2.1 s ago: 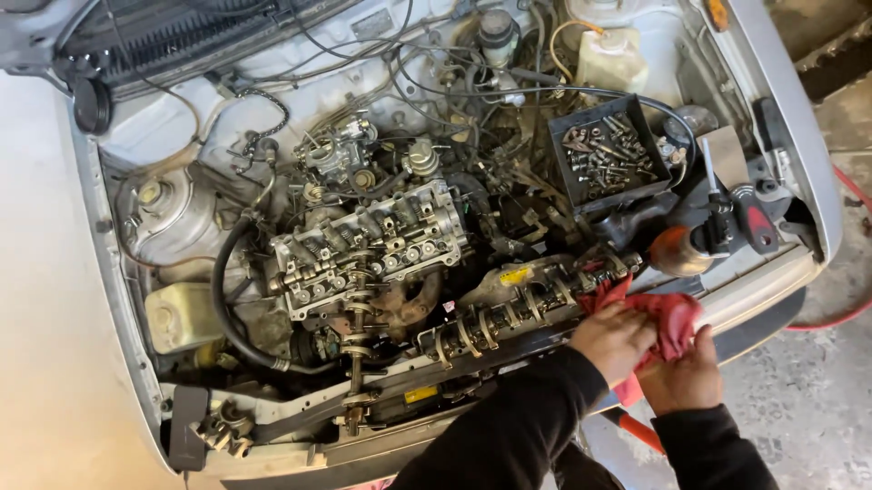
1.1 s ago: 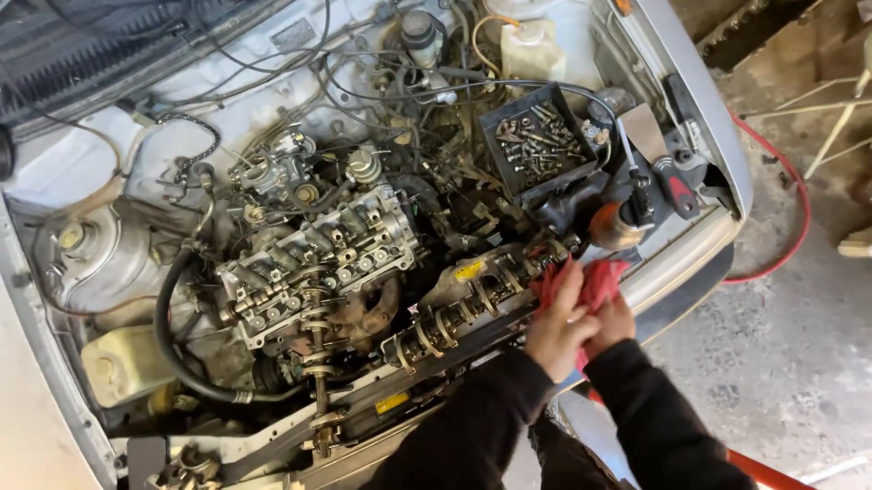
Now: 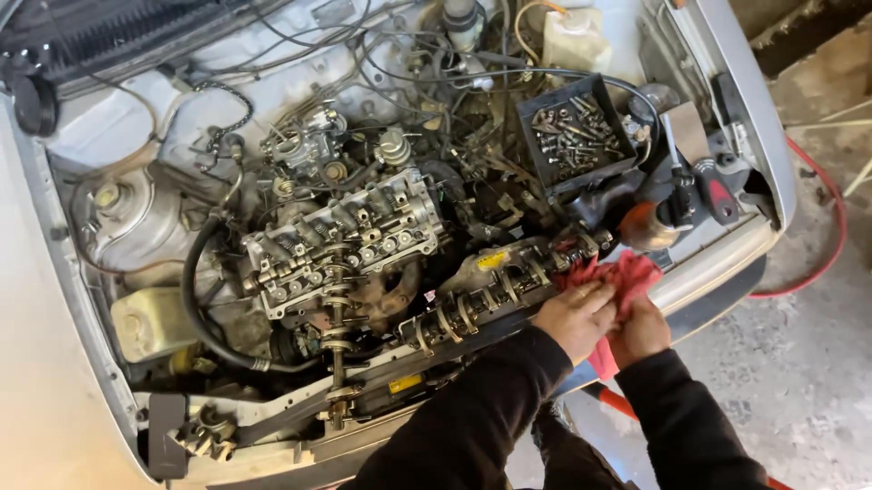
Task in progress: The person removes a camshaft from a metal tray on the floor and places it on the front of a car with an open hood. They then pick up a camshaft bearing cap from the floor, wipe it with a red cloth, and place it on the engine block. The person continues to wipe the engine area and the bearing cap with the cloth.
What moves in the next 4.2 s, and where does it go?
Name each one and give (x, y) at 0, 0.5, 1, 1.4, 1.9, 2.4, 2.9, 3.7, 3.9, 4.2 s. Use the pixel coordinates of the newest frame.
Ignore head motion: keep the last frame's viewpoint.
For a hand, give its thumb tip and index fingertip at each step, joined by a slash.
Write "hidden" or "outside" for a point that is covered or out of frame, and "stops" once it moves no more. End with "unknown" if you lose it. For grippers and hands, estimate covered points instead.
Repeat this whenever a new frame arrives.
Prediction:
red cloth: (621, 282) (617, 287) (631, 286) (628, 290) (620, 302) (609, 301) (612, 304) (644, 307) stops
metal camshaft bearing cap: (422, 201) (422, 201) (422, 201) (422, 201) (422, 201) (422, 201) (426, 206) (431, 194) (428, 191) (387, 169)
left hand: (608, 316)/(611, 302) (605, 325)/(604, 321) (600, 319)/(629, 281) (603, 323)/(637, 288) (593, 319)/(605, 305) (537, 336)/(550, 319) (419, 227)/(415, 176) (425, 213)/(426, 171) (420, 208)/(418, 166) (387, 193)/(370, 145)
right hand: (631, 295)/(620, 283) (629, 300)/(615, 281) (630, 300)/(620, 286) (623, 297)/(610, 286) (634, 301)/(613, 283) (637, 307)/(644, 287) (600, 333)/(653, 297) (695, 453)/(737, 441) (667, 453)/(702, 445) (655, 461)/(683, 449)

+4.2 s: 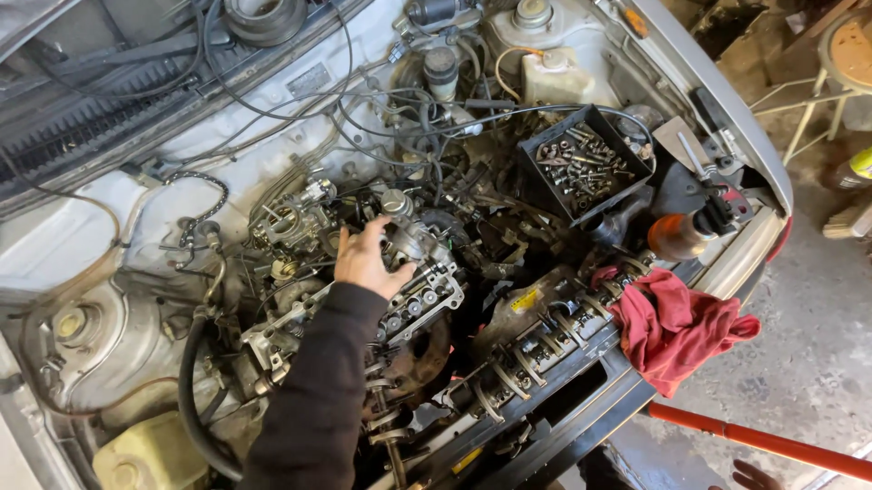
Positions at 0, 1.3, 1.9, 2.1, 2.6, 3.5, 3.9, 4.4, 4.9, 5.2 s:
red cloth: (673, 327) (673, 327) (666, 337) (742, 348) (756, 347) (715, 343) (723, 340) (562, 277) (554, 270) (555, 271)
metal camshaft bearing cap: (406, 242) (711, 420) (738, 416) (693, 378) (698, 359) (667, 352) (553, 380) (479, 394) (495, 401) (502, 406)
left hand: (412, 267)/(386, 221) (665, 439)/(723, 381) (722, 430)/(733, 383) (701, 399)/(686, 357) (724, 400)/(710, 360) (681, 385)/(658, 340) (552, 400)/(550, 361) (482, 422)/(477, 379) (498, 432)/(482, 385) (506, 437)/(483, 388)
right hand: (721, 476)/(738, 454) outside/(775, 484) (691, 376)/(700, 357) (779, 413)/(767, 370) (755, 413)/(736, 381) (744, 417)/(717, 389) (782, 373)/(788, 359) (471, 303)/(465, 292) (466, 296)/(453, 285) (470, 293)/(452, 283)

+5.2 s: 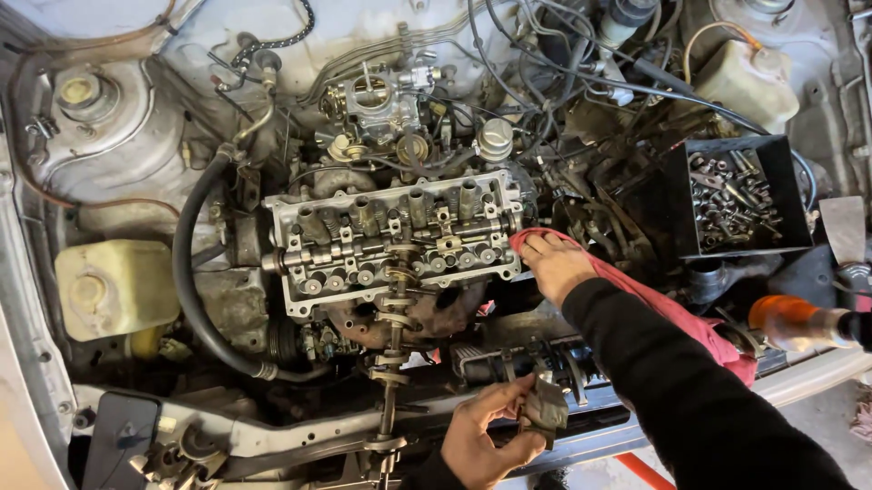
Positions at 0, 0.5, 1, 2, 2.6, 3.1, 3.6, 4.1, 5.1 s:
red cloth: (638, 290) (632, 291) (634, 287) (634, 281) (620, 264) (605, 249) (614, 262) (585, 286) (669, 395)
metal camshaft bearing cap: (544, 407) (539, 402) (538, 397) (536, 392) (541, 393) (540, 397) (541, 398) (535, 388) (767, 416)
left hand: (541, 443)/(532, 378) (538, 435)/(529, 372) (537, 431)/(529, 372) (536, 428)/(527, 369) (539, 430)/(529, 371) (537, 433)/(529, 376) (541, 429)/(529, 372) (530, 425)/(528, 373) (737, 427)/(774, 373)
right hand: (536, 268)/(520, 247) (537, 270)/(521, 250) (545, 265)/(532, 246) (541, 245)/(541, 234) (533, 239)/(522, 218) (530, 237)/(517, 212) (542, 231)/(524, 216) (580, 305)/(598, 295) outside

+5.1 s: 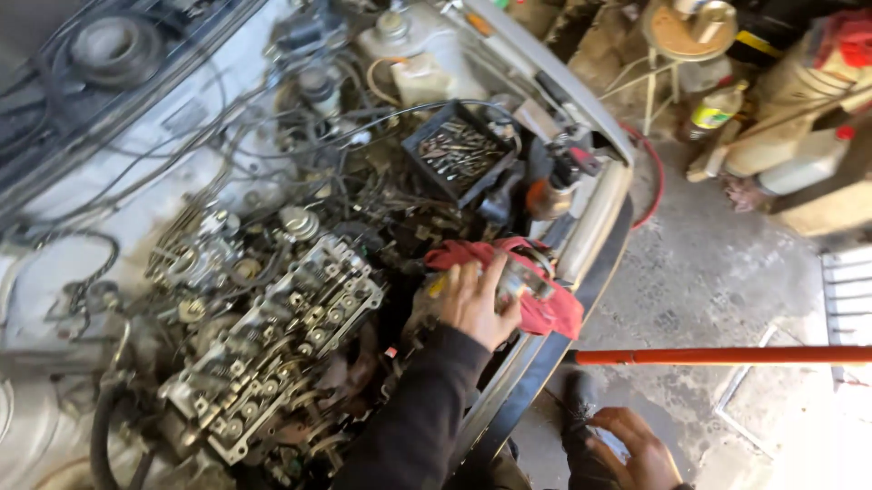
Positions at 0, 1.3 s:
left hand: (515, 299)/(500, 252) (702, 342)/(681, 310)
right hand: (591, 443)/(592, 422) (801, 440)/(793, 416)

